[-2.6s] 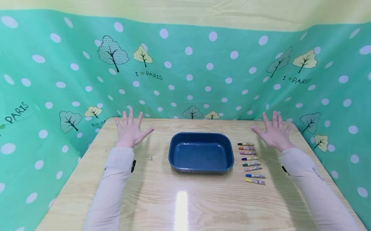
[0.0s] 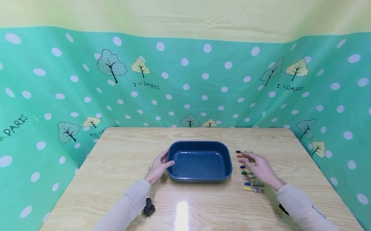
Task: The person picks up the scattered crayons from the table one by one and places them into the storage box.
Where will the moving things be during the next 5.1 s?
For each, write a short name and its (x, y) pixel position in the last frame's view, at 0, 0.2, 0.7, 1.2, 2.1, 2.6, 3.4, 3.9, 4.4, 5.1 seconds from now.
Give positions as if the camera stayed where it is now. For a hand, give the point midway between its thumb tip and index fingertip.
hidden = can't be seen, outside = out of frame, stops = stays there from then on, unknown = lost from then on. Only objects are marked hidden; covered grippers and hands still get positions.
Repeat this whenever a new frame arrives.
black crayon: (243, 152) (243, 152) (243, 152) (243, 151) (242, 150) (243, 146) (230, 143) (219, 144) (210, 145) (200, 150)
right hand: (242, 157) (244, 153) (247, 147) (242, 150) (243, 151) (243, 147) (230, 144) (217, 144) (209, 146) (199, 150)

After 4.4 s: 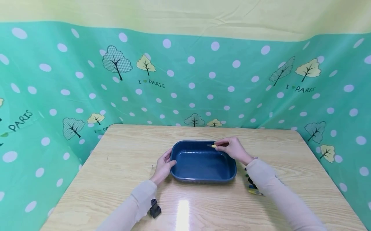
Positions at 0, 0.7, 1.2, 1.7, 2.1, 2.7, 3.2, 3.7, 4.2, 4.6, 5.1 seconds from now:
black crayon: (215, 146) (205, 150) (206, 151) stops
right hand: (214, 147) (203, 151) (204, 152) (204, 154) (204, 152) (203, 150) (205, 146) (222, 145) (239, 147) (247, 148) (250, 153)

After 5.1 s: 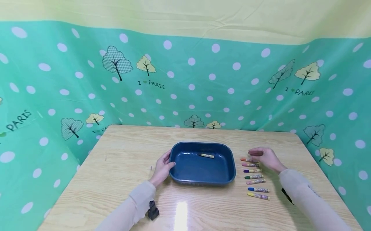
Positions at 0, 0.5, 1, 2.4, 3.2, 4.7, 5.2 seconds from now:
orange crayon: (249, 160) (249, 160) (248, 160) (233, 144) (208, 151) (205, 157) (205, 158)
right hand: (249, 155) (250, 159) (247, 161) (231, 144) (206, 151) (203, 157) (203, 156)

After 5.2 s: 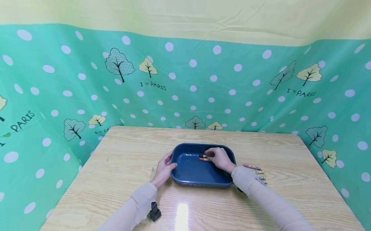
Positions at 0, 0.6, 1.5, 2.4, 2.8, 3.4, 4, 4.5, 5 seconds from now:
pink crayon: (252, 167) (252, 167) (252, 167) (252, 167) (252, 167) (251, 166) (250, 164) (246, 155) (235, 149)
right hand: (204, 157) (205, 153) (224, 149) (250, 159) (251, 163) (250, 166) (249, 164) (245, 154) (231, 147)

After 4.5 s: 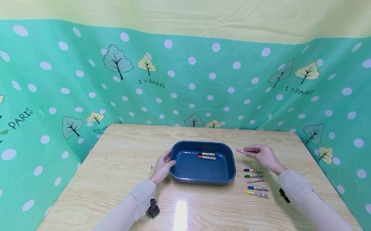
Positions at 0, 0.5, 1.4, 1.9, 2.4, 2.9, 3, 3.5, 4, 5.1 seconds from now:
pink crayon: (244, 153) (233, 147) (209, 151) (205, 152) (205, 156) stops
right hand: (243, 152) (230, 145) (207, 151) (203, 153) (203, 156) (203, 159) (204, 158) (204, 155) (203, 152) (245, 154)

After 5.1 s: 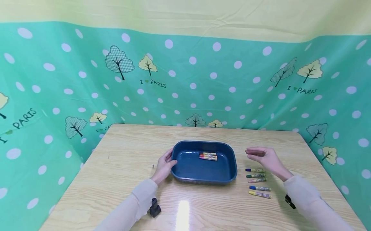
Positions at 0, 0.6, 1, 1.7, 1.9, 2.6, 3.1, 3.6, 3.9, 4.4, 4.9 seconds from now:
purple crayon: (255, 170) (255, 170) (255, 170) (254, 170) (253, 169) (244, 150) (221, 150) (211, 153) (207, 155) (206, 157) (206, 159)
right hand: (246, 154) (254, 163) (253, 167) (251, 171) (250, 170) (242, 150) (219, 150) (208, 154) (205, 156) (204, 158) (203, 160)

